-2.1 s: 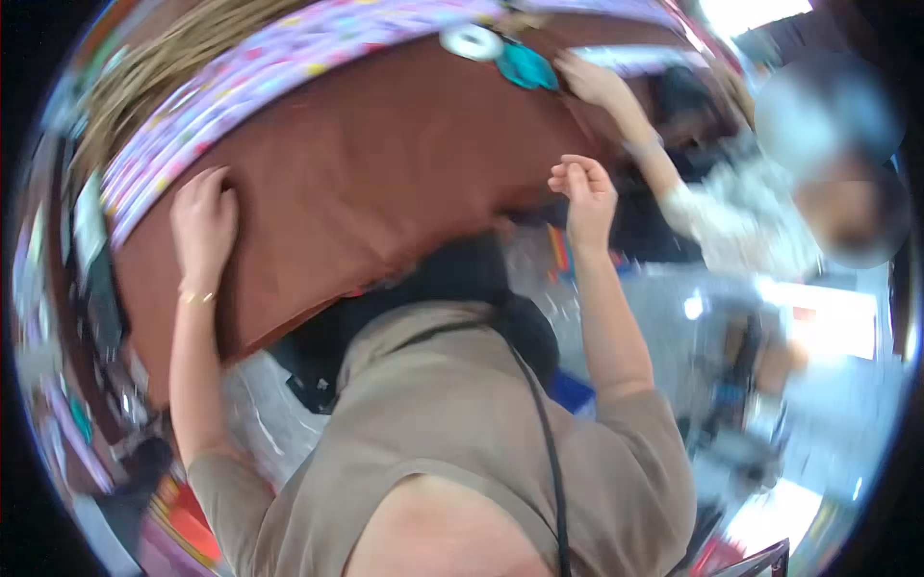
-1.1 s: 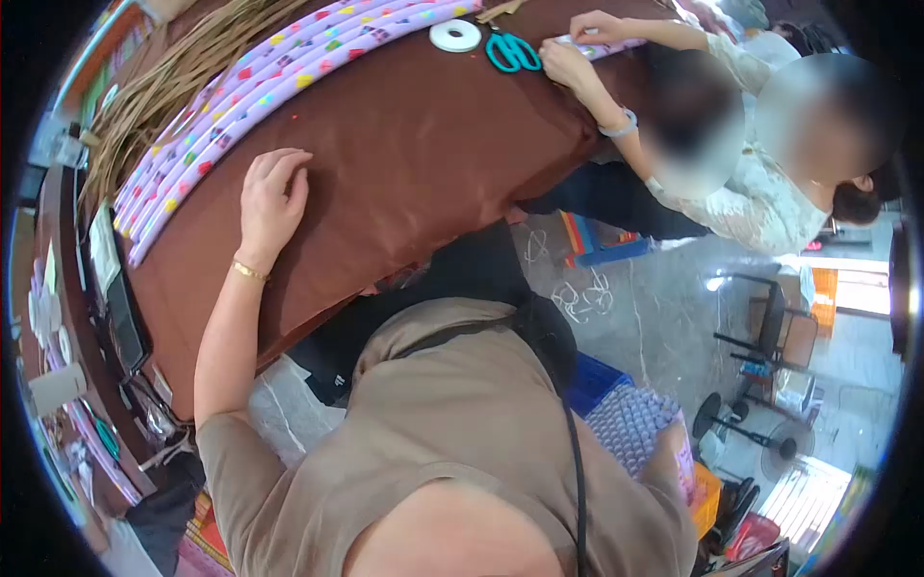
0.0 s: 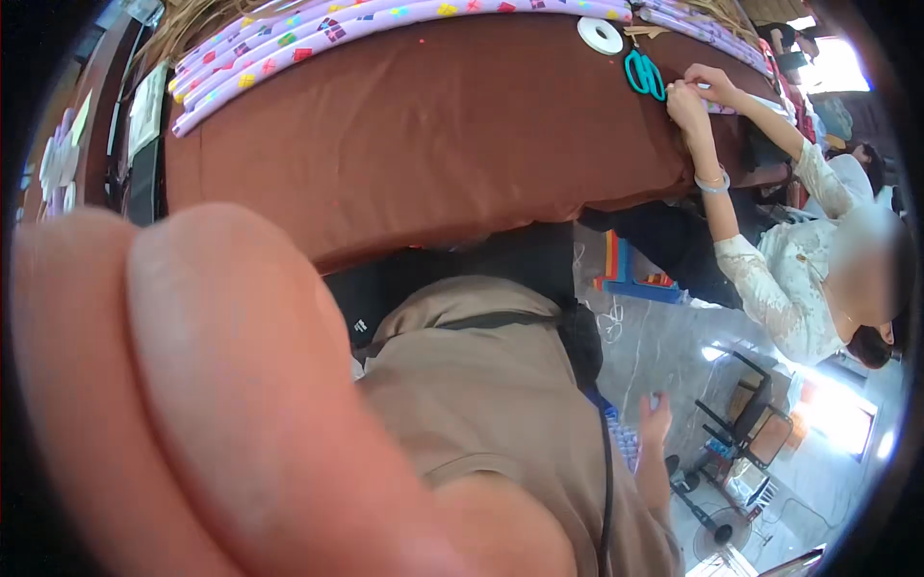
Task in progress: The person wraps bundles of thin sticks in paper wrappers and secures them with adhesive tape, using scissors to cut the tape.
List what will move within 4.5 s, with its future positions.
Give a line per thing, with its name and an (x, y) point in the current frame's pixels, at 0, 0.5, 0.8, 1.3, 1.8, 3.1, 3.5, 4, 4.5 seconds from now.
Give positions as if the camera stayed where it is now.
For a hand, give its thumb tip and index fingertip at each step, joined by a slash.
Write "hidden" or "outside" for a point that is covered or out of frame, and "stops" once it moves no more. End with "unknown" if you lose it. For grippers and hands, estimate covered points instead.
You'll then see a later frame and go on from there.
rolled lilac gift-print wrapping paper: hidden (719, 272) (638, 187) (366, 160) (386, 144) (380, 177) (456, 154) stops
left hand: (294, 447)/(314, 273) (609, 253)/(618, 188) (661, 272)/(669, 238) (317, 129)/(335, 126) (372, 227)/(365, 204) (229, 252)/(211, 241) (211, 252)/(207, 234) (215, 247)/(207, 227) (308, 222)/(283, 193)
right hand: (643, 397)/(654, 394) (704, 92)/(673, 88) unknown

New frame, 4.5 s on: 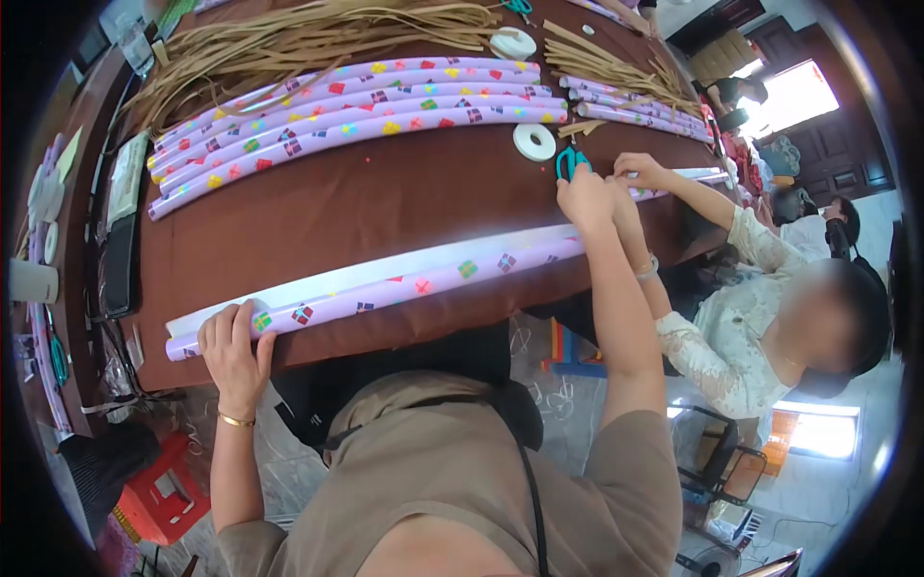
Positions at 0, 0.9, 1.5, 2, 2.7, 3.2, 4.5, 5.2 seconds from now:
rolled lilac gift-print wrapping paper: (397, 280) (349, 297) (327, 309) (317, 304) (268, 319) (268, 301) (285, 300) (274, 324)
white adhesive tape roll: (534, 141) (369, 222) (326, 286) (343, 266) (164, 339) (196, 314) (220, 259) (180, 308)
left hand: (266, 330)/(246, 302) (308, 311)/(285, 275) (280, 251)/(276, 232) (181, 336)/(177, 332) (154, 341)/(168, 326) (163, 339)/(165, 338) (215, 341)/(198, 320) (229, 337)/(198, 321)
right hand: (560, 183)/(580, 177) (390, 242)/(372, 208) (363, 311)/(349, 297) (352, 256)/(340, 252) (161, 331)/(193, 342) (196, 329)/(205, 312) (214, 246)/(234, 248) (166, 313)/(186, 296)

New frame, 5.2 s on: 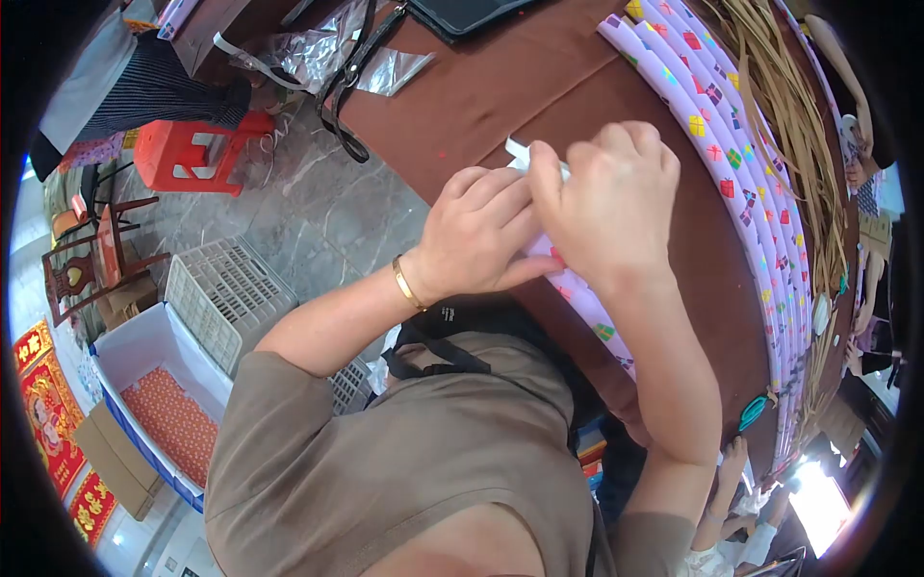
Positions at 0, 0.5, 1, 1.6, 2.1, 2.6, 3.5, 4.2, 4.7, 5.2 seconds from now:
rolled lilac gift-print wrapping paper: (606, 320) (591, 310) (621, 308) (592, 309) (595, 306) (592, 307) (574, 289) stops
white adhesive tape roll: (564, 172) (595, 197) (587, 184) (576, 168) (595, 177) hidden hidden hidden hidden hidden
left hand: (558, 262)/(547, 197) (561, 263)/(543, 202) (561, 262)/(541, 201) (560, 253)/(541, 194) (560, 253)/(536, 197) (558, 251)/(538, 193) (562, 250)/(537, 197) (559, 249)/(532, 199) (559, 248)/(530, 193) (563, 244)/(529, 189)
right hand: (544, 148)/(577, 167) (580, 177)/(613, 198) (633, 135)/(650, 177) (555, 131)/(587, 166) (574, 137)/(600, 173) (560, 142)/(590, 183) (581, 178)/(605, 209) (580, 178)/(604, 208) (577, 179)/(602, 204) (572, 184)/(607, 208)

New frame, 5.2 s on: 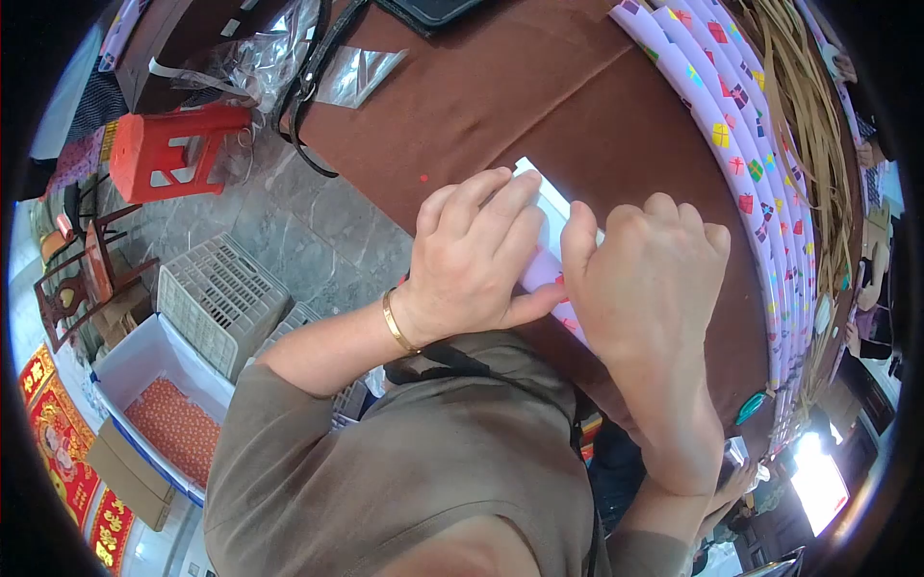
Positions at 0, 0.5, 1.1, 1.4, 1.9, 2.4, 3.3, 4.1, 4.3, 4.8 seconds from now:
rolled lilac gift-print wrapping paper: (573, 320) (597, 315) (597, 318) (598, 320) (589, 317) (620, 346) (611, 329) (652, 370) (652, 372) (666, 395)
white adhesive tape roll: hidden (645, 290) (638, 278) (645, 276) (641, 278) (650, 197) (643, 275) (659, 227) stops
left hand: (566, 282)/(528, 217) (567, 285)/(544, 200) (562, 282)/(540, 201) (568, 284)/(558, 228) (568, 279)/(556, 228) (560, 278)/(556, 232) (562, 274)/(561, 219) (551, 261)/(558, 226) (546, 260)/(554, 235) (573, 249)/(579, 218)
right hand: (579, 214)/(618, 239) (634, 275)/(662, 300) (634, 267)/(661, 297) (634, 266)/(664, 291) (638, 269)/(668, 305) (634, 166)/(689, 198) (633, 265)/(672, 278) (757, 323)/(759, 324) (756, 389)/(754, 396) (746, 388)/(742, 398)

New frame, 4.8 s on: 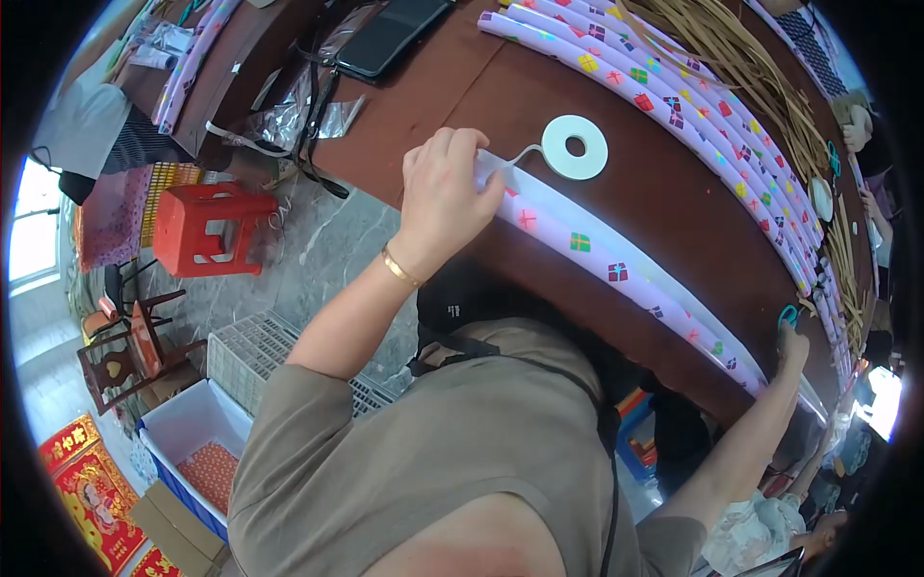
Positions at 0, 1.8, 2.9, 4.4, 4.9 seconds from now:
rolled lilac gift-print wrapping paper: (638, 277) (577, 242) (580, 242) (634, 275) (644, 283)
teal-handled scissors: (788, 317) (534, 128) (541, 140) (672, 177) (674, 182)
left hand: (492, 173)/(483, 148) (484, 189)/(486, 182) (485, 189)/(487, 182) (487, 185)/(489, 185) (484, 185)/(483, 176)
right hand: (785, 318)/(786, 333) (589, 132)/(566, 83) (582, 146)/(581, 114) (682, 206)/(707, 175) (519, 168)/(522, 148)

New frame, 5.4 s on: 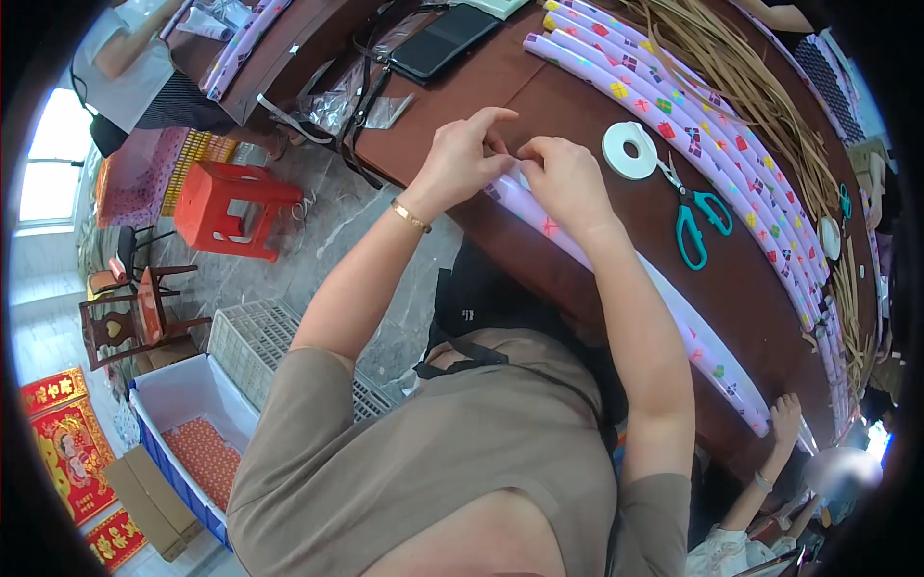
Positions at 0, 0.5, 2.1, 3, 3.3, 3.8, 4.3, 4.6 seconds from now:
rolled lilac gift-print wrapping paper: (650, 286) (640, 279) (641, 276) (638, 274) (636, 270) (645, 272) (627, 259) (619, 256)
left hand: (505, 162)/(511, 120) (495, 165)/(490, 158) (498, 161)/(496, 158) (493, 156)/(491, 150) (474, 143)/(468, 107) (482, 150)/(483, 113) (473, 154)/(473, 105) (472, 156)/(476, 110)
right hand: (526, 163)/(528, 157) (521, 160)/(521, 157) (520, 162)/(519, 158) (521, 161)/(518, 157) (516, 158)/(518, 158) (515, 146)/(526, 151) (492, 143)/(499, 143) (490, 150)/(495, 149)

